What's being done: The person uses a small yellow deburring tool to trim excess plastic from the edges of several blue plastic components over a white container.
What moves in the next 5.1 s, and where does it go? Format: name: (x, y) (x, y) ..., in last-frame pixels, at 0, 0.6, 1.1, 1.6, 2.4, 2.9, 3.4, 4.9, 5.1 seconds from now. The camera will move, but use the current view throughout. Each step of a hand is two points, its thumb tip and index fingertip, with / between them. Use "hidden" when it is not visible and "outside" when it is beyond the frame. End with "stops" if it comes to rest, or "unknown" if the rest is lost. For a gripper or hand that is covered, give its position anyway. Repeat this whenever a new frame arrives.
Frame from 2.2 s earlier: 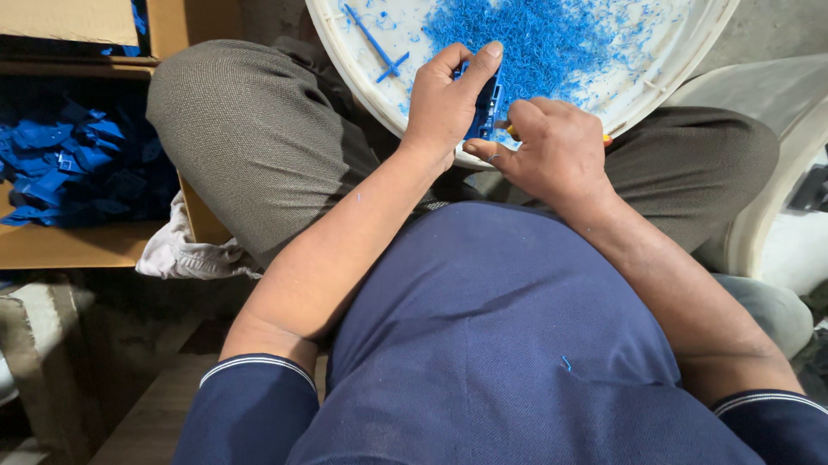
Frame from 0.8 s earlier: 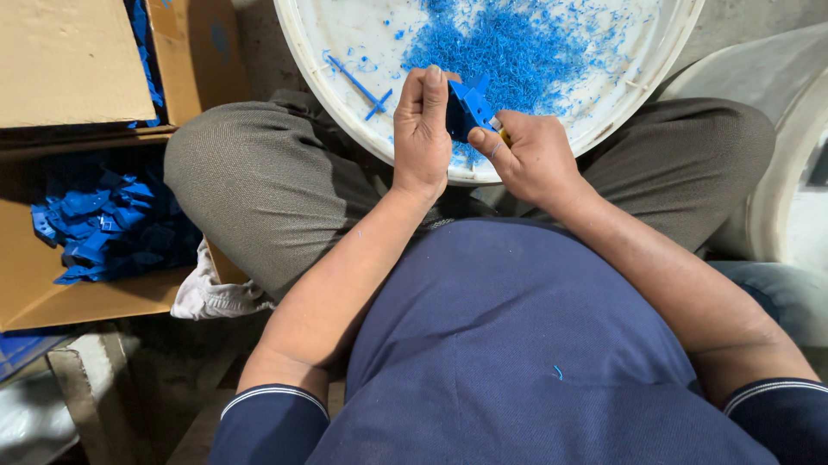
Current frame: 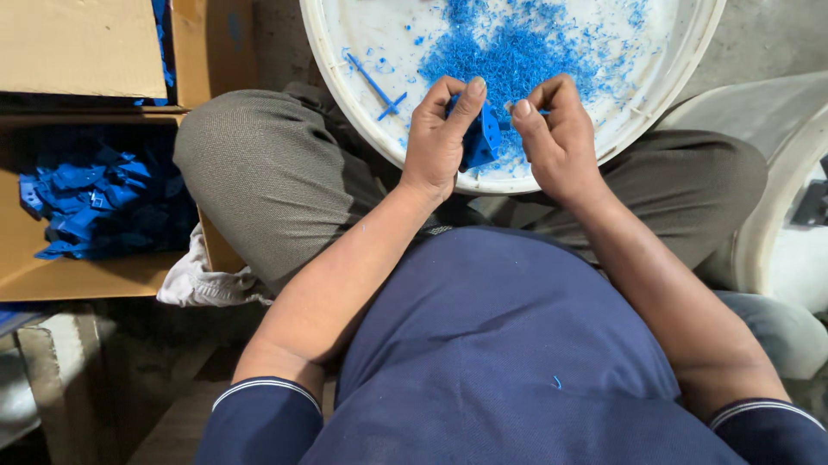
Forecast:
yellow utility knife: (538, 112) (526, 136) (513, 139) (508, 142) (509, 141) (509, 143) (512, 160) (510, 145) (507, 148)
right hand: (521, 104)/(532, 109) (501, 138)/(513, 139) (475, 165)/(500, 136) (470, 167)/(503, 142) (471, 166)/(506, 144) (468, 172)/(509, 150) (472, 171)/(515, 167) (471, 170)/(510, 149) (471, 167)/(514, 154)

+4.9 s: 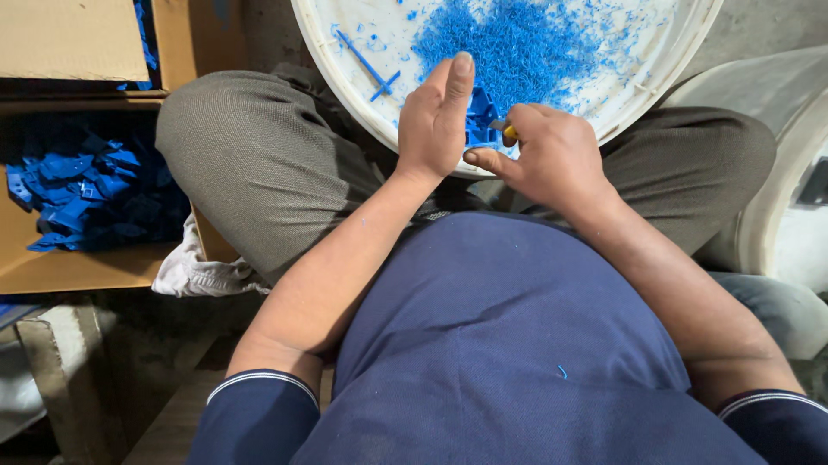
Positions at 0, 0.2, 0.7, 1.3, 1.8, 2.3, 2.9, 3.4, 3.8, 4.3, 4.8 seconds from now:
yellow utility knife: (511, 130) (508, 133) (509, 143) (525, 113) (519, 119) (518, 124) (514, 135) (511, 154) (516, 139) (514, 121) (516, 118)
left hand: (461, 61)/(469, 97) (465, 58)/(465, 98) (468, 57)/(469, 86) (484, 75)/(476, 79) (482, 83)/(472, 93) (482, 85)/(468, 97) (484, 81)/(463, 96) (482, 83)/(461, 99) (471, 79)/(461, 90) (460, 80)/(467, 97) (462, 81)/(468, 97)
right hand: (471, 157)/(511, 134) (471, 154)/(515, 140) (471, 155)/(520, 154) (493, 124)/(511, 122) (472, 179)/(510, 127) (471, 180)/(515, 131) (468, 170)/(519, 141) (468, 170)/(522, 162) (480, 154)/(512, 148) (470, 148)/(511, 123) (471, 150)/(514, 128)

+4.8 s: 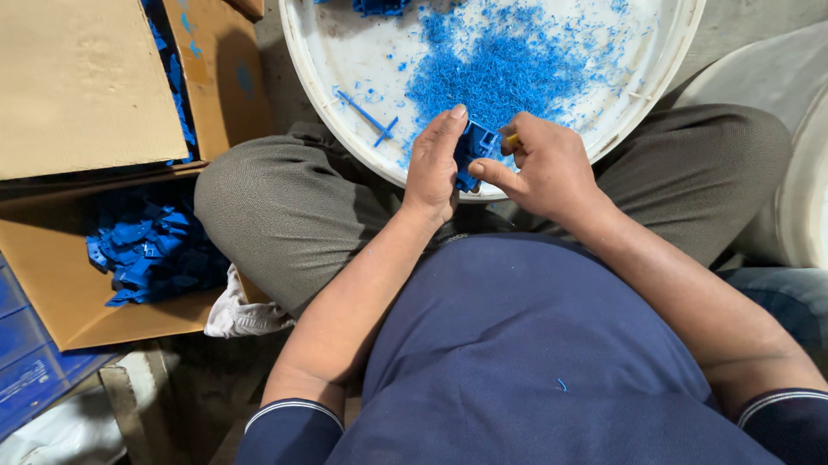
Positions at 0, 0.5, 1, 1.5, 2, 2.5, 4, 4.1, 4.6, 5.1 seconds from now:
blue plastic component: (476, 151) (478, 154) (480, 157) (505, 179) (505, 205) (490, 194) (483, 204) (488, 210) (485, 176) (484, 168)
yellow utility knife: (512, 139) (509, 148) (511, 150) (523, 168) (531, 180) (558, 173) hidden hidden hidden (523, 163)
left hand: (458, 112)/(466, 125) (461, 112)/(468, 131) (467, 114)/(467, 145) (503, 147)/(506, 166) (504, 174)/(499, 185) (476, 161)/(482, 187) (471, 166)/(476, 195) (472, 170)/(476, 200) (467, 142)/(479, 147) (463, 132)/(469, 160)
right hand: (472, 173)/(513, 149) (471, 170)/(510, 150) (471, 176)/(506, 151) (507, 191)/(536, 180) (517, 191)/(532, 197) (555, 186)/(552, 164) (571, 204)/(579, 178) (574, 202)/(582, 176) (511, 204)/(546, 166) (479, 198)/(514, 157)

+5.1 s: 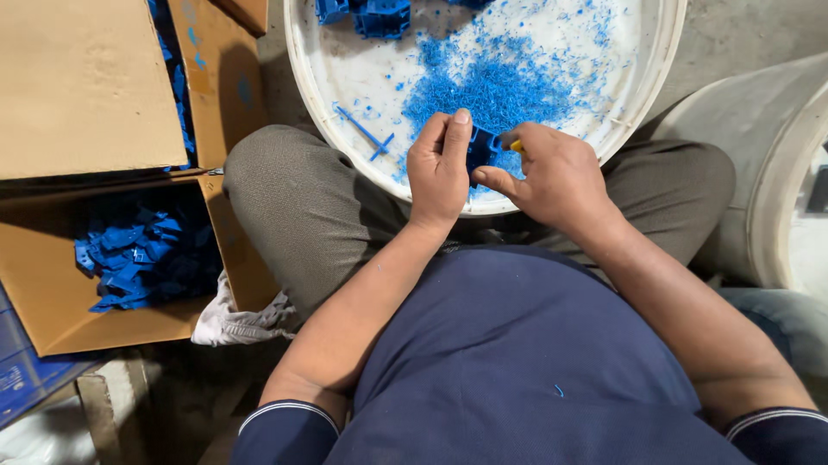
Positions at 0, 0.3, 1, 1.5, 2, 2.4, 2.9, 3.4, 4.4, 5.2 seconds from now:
blue plastic component: (481, 150) (489, 149) (494, 142) (477, 146) (485, 136) (484, 131) (475, 151) stops
yellow utility knife: (516, 146) (522, 146) (510, 165) (523, 157) (515, 158) (512, 164) (527, 149) (512, 151) (506, 157) (506, 161)
left hand: (462, 115)/(467, 144) (471, 117)/(473, 144) (477, 114)/(477, 139) (471, 125)/(467, 130) (474, 144)/(473, 137) (476, 140)/(473, 134) (474, 113)/(479, 129) (487, 122)/(484, 139) stops
right hand: (476, 179)/(508, 141) (481, 177)/(512, 144) (481, 172)/(517, 170) (487, 176)/(514, 166) (479, 171)/(519, 166) (480, 165)/(518, 170) (480, 200)/(514, 151) (473, 205)/(510, 152) (463, 209)/(507, 159) (467, 199)/(507, 161)

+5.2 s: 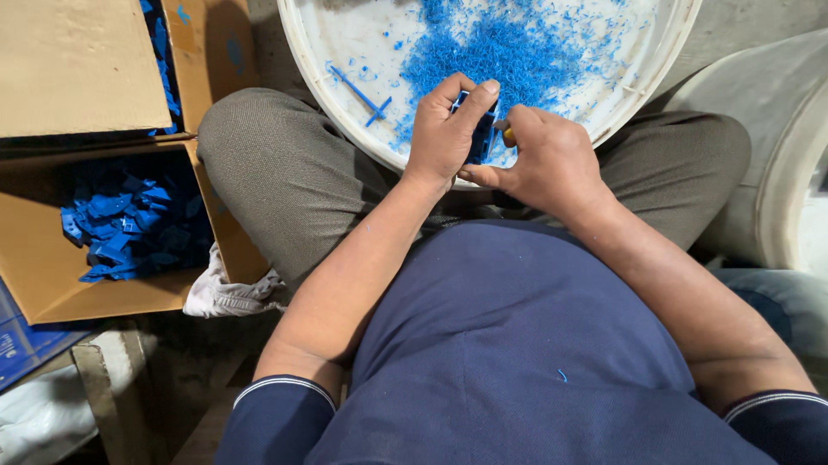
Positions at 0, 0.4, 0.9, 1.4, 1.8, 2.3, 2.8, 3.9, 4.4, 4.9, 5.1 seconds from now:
blue plastic component: (480, 129) (480, 127) (479, 123) (468, 110) (478, 104) (477, 102) (477, 116) (475, 108) (480, 116) (484, 126) (483, 127)
yellow utility knife: (510, 134) (509, 132) (507, 140) (515, 141) (515, 126) (513, 132) (528, 99) (525, 123) (517, 126) (544, 132) (546, 131)
left hand: (493, 86)/(487, 109) (491, 82)/(487, 106) (488, 78)/(485, 102) (453, 67)/(457, 84) (448, 74)/(456, 81) (450, 79)/(458, 82) (464, 71)/(465, 88) (463, 61)/(462, 93) (468, 64)/(469, 92) (490, 77)/(481, 103) (493, 79)/(483, 105)
right hand: (468, 176)/(511, 134) (465, 172)/(513, 132) (462, 170)/(509, 141) (472, 154)/(517, 154) (476, 138)/(518, 135) (479, 132)/(515, 144) (528, 88)/(530, 97) (492, 149)/(514, 119) (479, 155)/(506, 125) (479, 168)/(511, 141) (479, 169)/(515, 151)

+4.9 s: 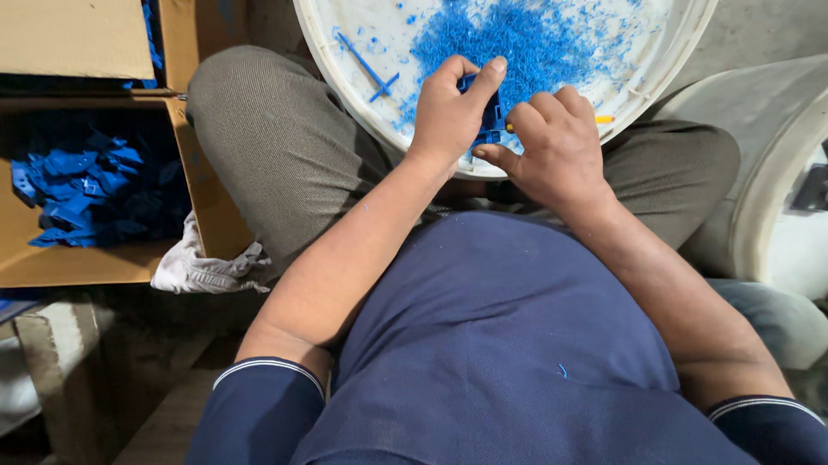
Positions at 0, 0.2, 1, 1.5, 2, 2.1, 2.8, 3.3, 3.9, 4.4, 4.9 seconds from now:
blue plastic component: (489, 114) (488, 115) (490, 105) (495, 99) (489, 117) (484, 124) (490, 132) (515, 197) (533, 137) (463, 119) (463, 113)
yellow utility knife: (550, 124) (552, 124) (545, 129) (527, 130) (544, 111) (528, 123) (512, 157) (542, 153) (538, 194) (563, 164) (513, 151)
left hand: (501, 63)/(487, 91) (503, 65)/(489, 93) (492, 53)/(483, 83) (500, 55)/(491, 74) (489, 78)/(492, 65) (493, 81)/(494, 71) (496, 92)/(494, 83) (537, 132)/(525, 95) (513, 131)/(511, 134) (460, 93)/(450, 99) (456, 90)/(448, 98)
right hand: (481, 157)/(516, 131) (481, 158)/(519, 142) (477, 154)/(520, 144) (492, 136)/(518, 129) (515, 118)/(515, 113) (492, 154)/(512, 121) (485, 171)/(518, 161) (521, 170)/(540, 158) (543, 135)/(537, 126) (556, 183)/(547, 146) (530, 177)/(519, 138)

